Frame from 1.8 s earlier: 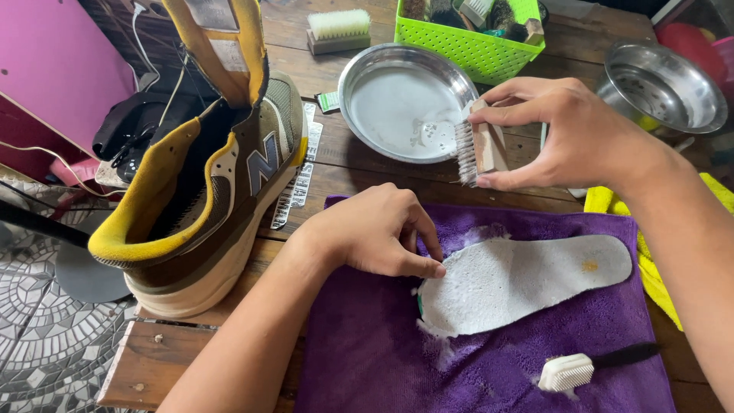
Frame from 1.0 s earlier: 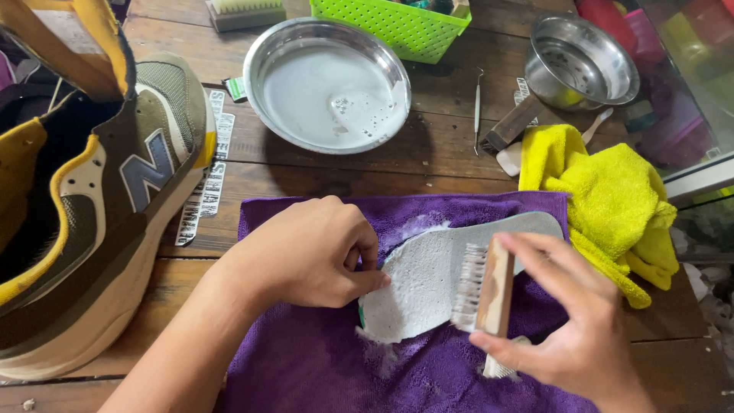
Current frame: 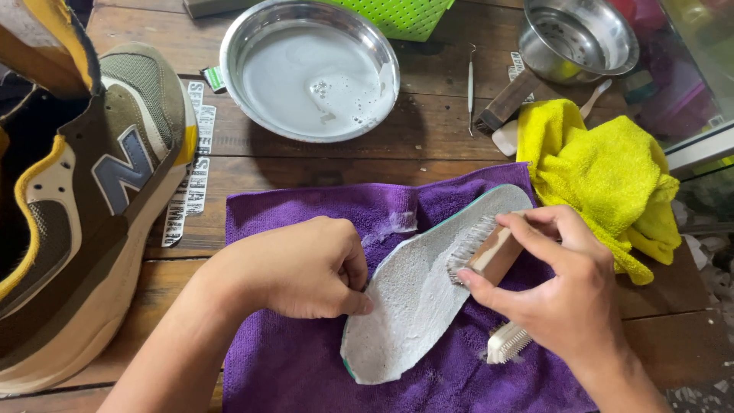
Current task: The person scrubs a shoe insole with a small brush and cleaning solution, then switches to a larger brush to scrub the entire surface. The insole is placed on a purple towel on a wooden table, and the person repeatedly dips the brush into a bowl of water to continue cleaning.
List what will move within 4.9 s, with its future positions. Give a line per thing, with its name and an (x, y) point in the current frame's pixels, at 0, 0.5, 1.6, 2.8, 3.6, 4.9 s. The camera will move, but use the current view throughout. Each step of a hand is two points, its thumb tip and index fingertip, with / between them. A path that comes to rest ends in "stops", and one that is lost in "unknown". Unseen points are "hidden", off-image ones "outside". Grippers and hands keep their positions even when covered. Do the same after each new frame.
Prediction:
wooden scrub brush: (490, 250) (458, 313) (469, 245) (409, 302) (448, 259) (535, 218)
white shoe insole: (430, 279) (430, 278) (424, 278) (439, 250) (414, 278) (437, 279)
right hand: (464, 271)/(497, 220) (434, 353)/(458, 282) (439, 277)/(471, 219) (382, 347)/(410, 269) (414, 295)/(451, 229) (520, 247)/(538, 183)

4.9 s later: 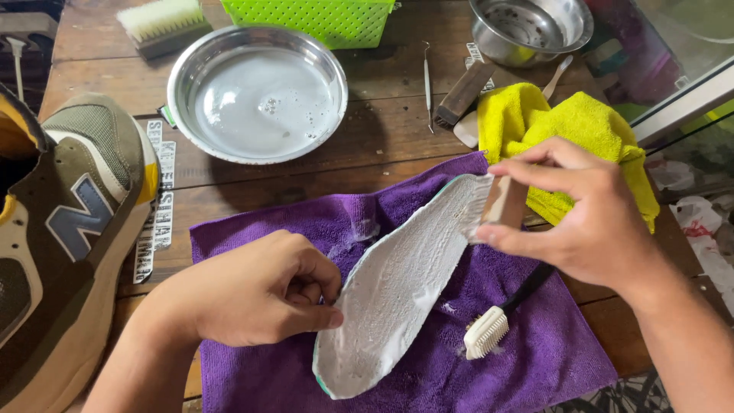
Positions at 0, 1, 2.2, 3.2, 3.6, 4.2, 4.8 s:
wooden scrub brush: (497, 206) (543, 205) (358, 91) (273, 97) (306, 79) (305, 80) (335, 69)
white shoe insole: (401, 281) (376, 292) (366, 290) stops
left hand: (342, 324)/(294, 315) (315, 325)/(260, 328) (331, 248)/(326, 246) (338, 256)/(338, 248) (337, 264)/(343, 261) stops
right hand: (486, 238)/(496, 172) (615, 195)/(503, 180) (355, 113)/(343, 54) (237, 122)/(279, 66) (270, 76)/(325, 81) (264, 94)/(327, 84) (299, 85)/(372, 39)

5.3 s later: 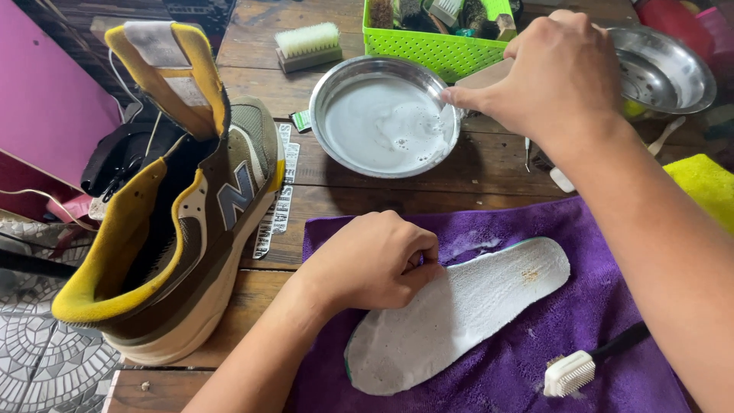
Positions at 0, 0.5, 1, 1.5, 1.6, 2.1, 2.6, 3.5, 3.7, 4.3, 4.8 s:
wooden scrub brush: (482, 83) (586, 175) (498, 274) (493, 249) (483, 268) (477, 293) (502, 259) (490, 285) (505, 306) (523, 257) (462, 334)
white shoe insole: (454, 313) (465, 295) (451, 303) (452, 299) (444, 299) (442, 305) (455, 300) (451, 302) (455, 297) (460, 294) (442, 297)
left hand: (429, 271)/(417, 274) (447, 262)/(423, 285) (425, 283)/(415, 286) (419, 282)/(420, 291) (416, 281)/(419, 288) (421, 289)/(423, 293) (421, 280)/(403, 293) (418, 286)/(412, 295) (418, 286)/(414, 294) (418, 289)/(417, 295) (429, 286)/(418, 290)
right hand: (438, 100)/(509, 53) (602, 179)/(590, 138) (467, 320)/(499, 247) (468, 279)/(504, 218) (453, 306)/(489, 240) (457, 340)/(479, 259) (478, 289)/(506, 227) (469, 319)/(488, 254) (480, 346)/(497, 270) (499, 293)/(534, 227) (466, 320)/(464, 289)

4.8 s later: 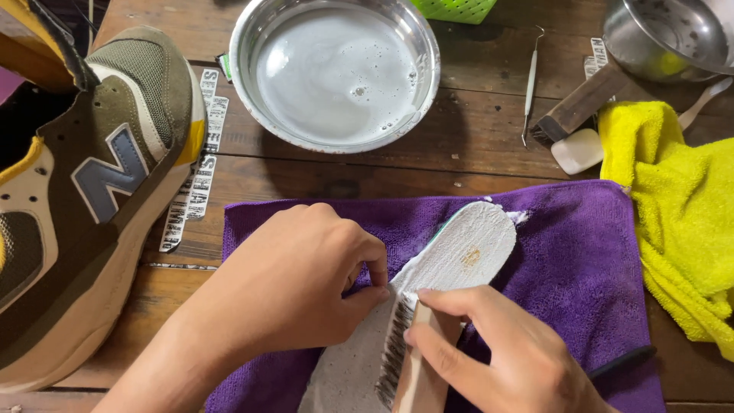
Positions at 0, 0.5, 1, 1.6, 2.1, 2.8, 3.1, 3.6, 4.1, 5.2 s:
wooden scrub brush: (416, 358) (448, 283) (401, 386) outside (353, 379) (338, 405) outside (398, 349) (381, 391) (470, 315)
white shoe insole: (396, 312) (390, 330) (399, 310) (388, 327) (399, 337) (394, 329) (397, 334) (365, 339) (391, 312) (414, 304)
left hand: (382, 296)/(369, 300) (361, 301)/(358, 300) (348, 307)/(357, 307) (330, 334)/(323, 309) (300, 376)/(292, 325) (298, 361)/(296, 322) (283, 296)/(307, 308) (338, 317)/(337, 318) (339, 316)/(334, 317) (362, 318)/(353, 312)
right hand: (424, 341)/(425, 300) (417, 326)/(457, 253) (404, 375)/(400, 325) (360, 393)/(359, 366) outside/(346, 333) (337, 405)/(338, 370) outside/(315, 401) (363, 396)/(396, 307) (397, 372)/(373, 346) (436, 366)/(468, 273)

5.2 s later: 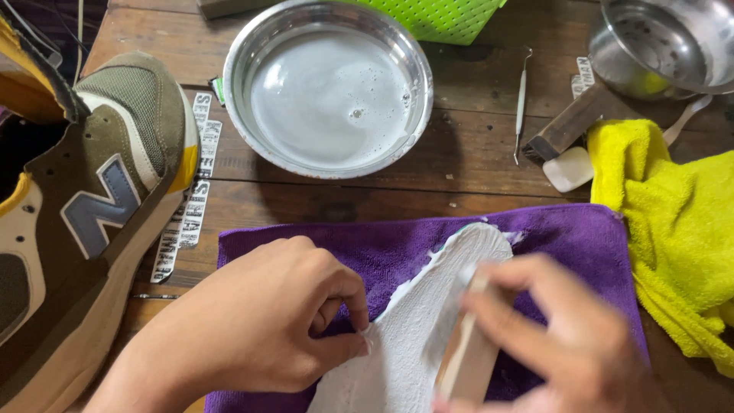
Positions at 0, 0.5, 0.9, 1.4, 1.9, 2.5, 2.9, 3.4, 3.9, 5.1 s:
wooden scrub brush: (467, 342) (486, 310) (508, 283) (461, 379) (686, 251) (691, 376) (610, 269) (523, 315) (566, 265) (325, 100)
white shoe insole: (411, 333) (404, 343) (415, 346) (407, 347) (416, 362) (424, 402) (410, 366) (399, 361) (414, 351) (418, 345)
left hand: (358, 348)/(349, 342) (359, 349)/(354, 348) (366, 357)/(351, 355) (352, 347)/(338, 353) (362, 355)/(349, 360) (381, 367)/(332, 370) (367, 328)/(371, 326) (373, 326)/(380, 312) (365, 327)/(380, 314) (369, 333)/(380, 281)
right hand: (435, 395)/(464, 300) (465, 373)/(473, 272) (481, 329)/(511, 253) outside/(454, 342) outside/(670, 185) outside/(599, 325) (661, 349)/(604, 214) (501, 389)/(503, 294) (558, 324)/(560, 234) (299, 115)/(377, 101)

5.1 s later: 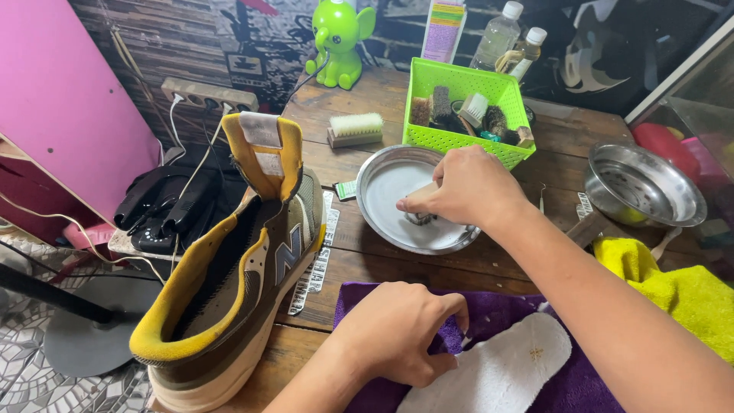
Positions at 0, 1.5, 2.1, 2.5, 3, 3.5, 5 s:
wooden scrub brush: (422, 202) (485, 230) (510, 259) (509, 395) outside (525, 354) (532, 365)
white shoe insole: (487, 376) (487, 383) (471, 393) (455, 401) (454, 398) (457, 406) (460, 397)
left hand: (449, 365)/(454, 327) (451, 365)/(442, 341) (452, 364)/(443, 344) (425, 362)/(429, 352) (424, 364)/(425, 357) stops
right hand: (401, 209)/(457, 206) (480, 257)/(482, 212) (507, 296)/(495, 238) outside/(511, 364) outside/(472, 407) (498, 368)/(529, 325) (505, 386)/(533, 340)

